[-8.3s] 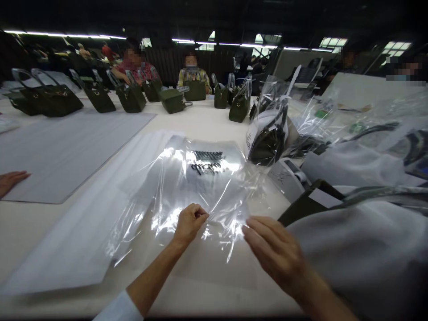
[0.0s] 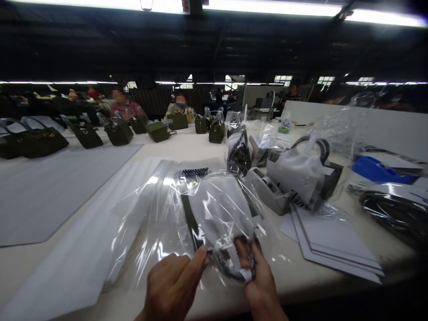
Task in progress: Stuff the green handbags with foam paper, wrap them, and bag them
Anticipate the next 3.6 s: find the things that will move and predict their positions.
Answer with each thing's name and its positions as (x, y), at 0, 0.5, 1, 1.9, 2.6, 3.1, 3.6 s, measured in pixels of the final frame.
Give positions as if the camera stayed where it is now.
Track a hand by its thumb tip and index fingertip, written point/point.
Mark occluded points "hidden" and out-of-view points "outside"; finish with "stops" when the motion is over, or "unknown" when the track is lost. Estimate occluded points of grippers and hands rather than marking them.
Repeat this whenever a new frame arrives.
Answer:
clear printed plastic bag: (221, 223) (214, 211) stops
foam-wrapped green handbag: (221, 218) (212, 205) stops
white cardboard insert: (332, 234) (332, 234) (332, 234) (332, 234) (332, 234) (332, 241) (322, 291)
left hand: (202, 265)/(206, 253) (201, 238)/(204, 231) (287, 300)/(295, 290) (302, 239)/(303, 232) (311, 247)/(306, 232) (319, 245)/(316, 251) (287, 250)/(291, 250)
right hand: (250, 243)/(248, 239) (264, 237)/(256, 231) (340, 251)/(340, 237) (375, 255)/(364, 238) (378, 263)/(364, 249) (381, 262)/(374, 251) (406, 304)/(363, 265)

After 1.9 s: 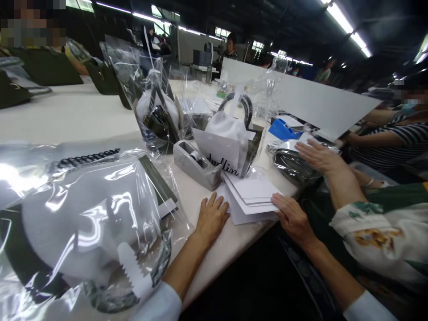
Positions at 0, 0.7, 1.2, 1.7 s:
white cardboard insert: (254, 191) (254, 191) (252, 200) (239, 266)
left hand: (228, 215)/(229, 206) (234, 221)/(231, 207) (240, 218)/(238, 224) (179, 295)/(187, 288)
right hand: (277, 210)/(271, 199) (278, 214)/(271, 205) (280, 213)/(276, 205) (297, 277)/(269, 241)

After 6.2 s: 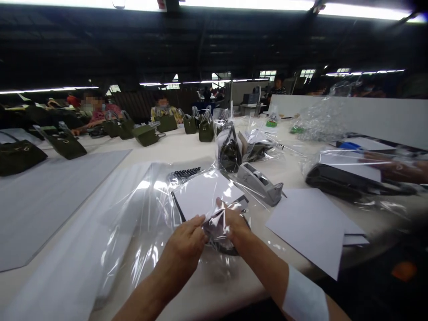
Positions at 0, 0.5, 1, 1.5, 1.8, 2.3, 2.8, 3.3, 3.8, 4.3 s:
clear printed plastic bag: (209, 210) (209, 208) (214, 214) (214, 214) (218, 203) (225, 204) (226, 199) (215, 195) (223, 203) (217, 197)
foam-wrapped green handbag: (211, 216) (212, 212) (215, 217) (215, 217) (218, 208) (226, 208) (226, 201) (214, 198) (222, 205) (215, 200)
white cardboard insert: (206, 193) (207, 195) (207, 195) (207, 195) (208, 188) (212, 189) (212, 183) (204, 183) (209, 181) hidden
white cardboard insert with brown back: (309, 225) (303, 220) outside outside outside (270, 260) (229, 225) (229, 222) (230, 218) (230, 212)
left hand: (202, 236)/(204, 239) (212, 250)/(210, 232) (285, 308)/(284, 286) (257, 278)/(255, 251) (229, 234)/(222, 232) (235, 234)/(224, 234) (231, 219)/(222, 220) (227, 223)/(223, 215) (219, 195)/(215, 196) (214, 164)/(205, 168)

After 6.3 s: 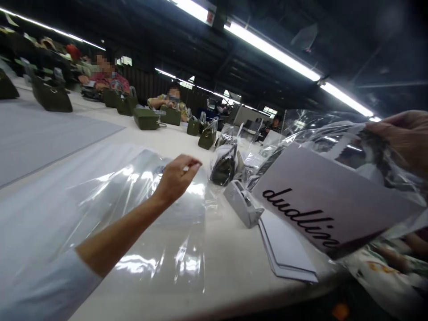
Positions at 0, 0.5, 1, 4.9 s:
clear printed plastic bag: (334, 192) (281, 185) (248, 188) (248, 188)
foam-wrapped green handbag: (334, 198) (279, 188) (246, 189) (246, 189)
white cardboard insert with brown back: (331, 203) (274, 190) (248, 193) (248, 193)
white foam sheet: (60, 205) (60, 205) (60, 205) (33, 205)
right hand: (367, 123)/(377, 125) (300, 156)/(310, 162) (223, 167)/(220, 163) unknown

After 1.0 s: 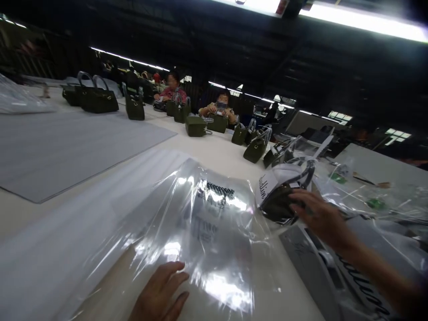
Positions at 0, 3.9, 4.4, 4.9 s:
white foam sheet: (80, 227) (68, 224) (97, 187) (202, 178)
left hand: (184, 297)/(190, 275) outside unknown

